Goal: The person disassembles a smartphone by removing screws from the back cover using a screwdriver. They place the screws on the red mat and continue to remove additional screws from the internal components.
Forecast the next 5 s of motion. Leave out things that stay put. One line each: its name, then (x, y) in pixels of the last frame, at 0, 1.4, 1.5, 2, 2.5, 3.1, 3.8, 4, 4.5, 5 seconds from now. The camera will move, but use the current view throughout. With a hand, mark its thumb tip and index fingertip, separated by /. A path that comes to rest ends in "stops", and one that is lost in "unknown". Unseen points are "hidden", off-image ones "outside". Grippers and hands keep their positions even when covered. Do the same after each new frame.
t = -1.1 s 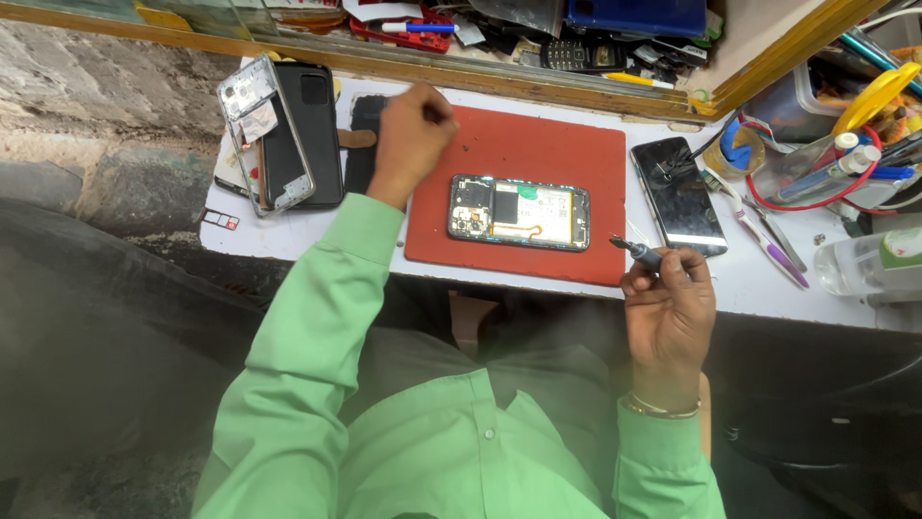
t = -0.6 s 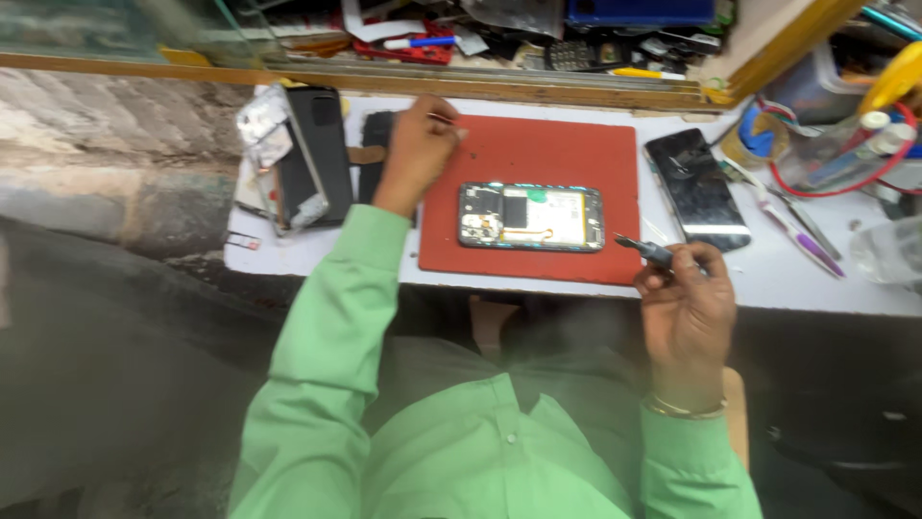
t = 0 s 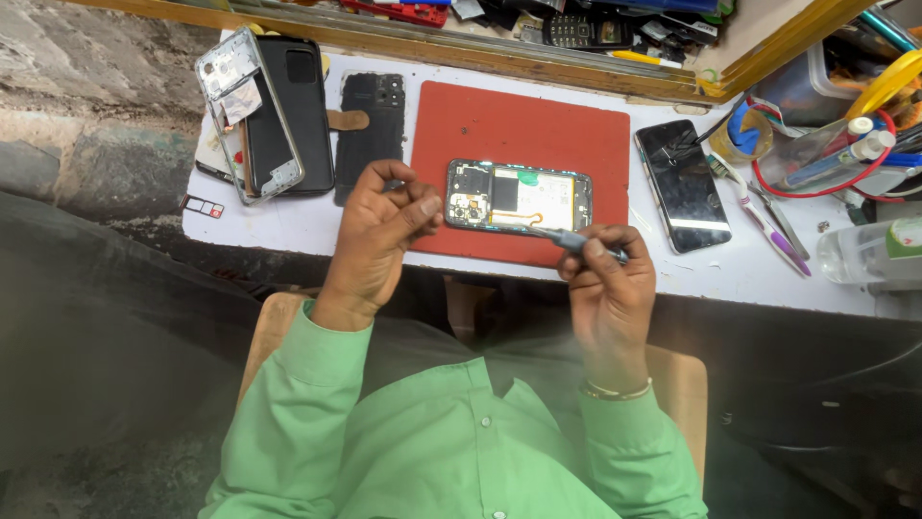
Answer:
gray precision screwdriver: (576, 242) (529, 225) (528, 225) (546, 221) (527, 243) (499, 238) (492, 233) (482, 230) (448, 185) hidden
left hand: (430, 202)/(411, 173) (460, 200)/(438, 177) (459, 200)/(439, 179) (467, 217)/(449, 169) (463, 241)/(465, 159) (469, 240)/(463, 173) (471, 241)/(463, 173) (468, 237)/(463, 171) (462, 248)/(454, 151) (435, 185)/(390, 91)
right hand: (599, 245)/(606, 240) (530, 242)/(554, 231) (528, 243)/(551, 232) (551, 230)/(578, 211) (526, 256)/(545, 235) (496, 249)/(507, 228) (491, 243)/(498, 222) (478, 240)/(480, 220) (459, 200)/(462, 180) (433, 218)/(437, 170)

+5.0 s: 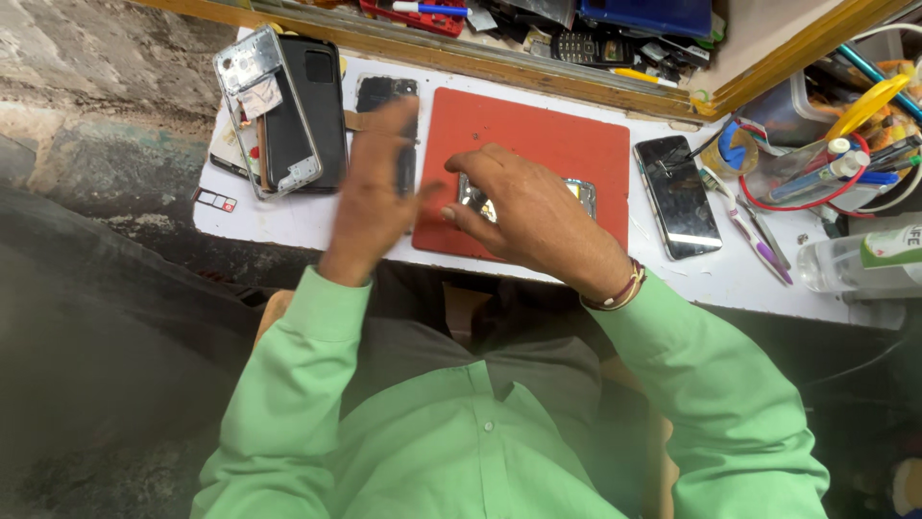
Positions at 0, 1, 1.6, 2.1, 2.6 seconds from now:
gray precision screwdriver: hidden hidden (642, 221) (642, 242) (647, 248)
left hand: (449, 187)/(416, 93) (436, 203)/(452, 166) (476, 139)/(466, 138) (482, 119)/(466, 112) (476, 105)/(460, 109)
right hand: (452, 217)/(457, 171) (481, 204)/(474, 181) (642, 224)/(664, 212) (644, 246)/(662, 236) (650, 252)/(668, 242)

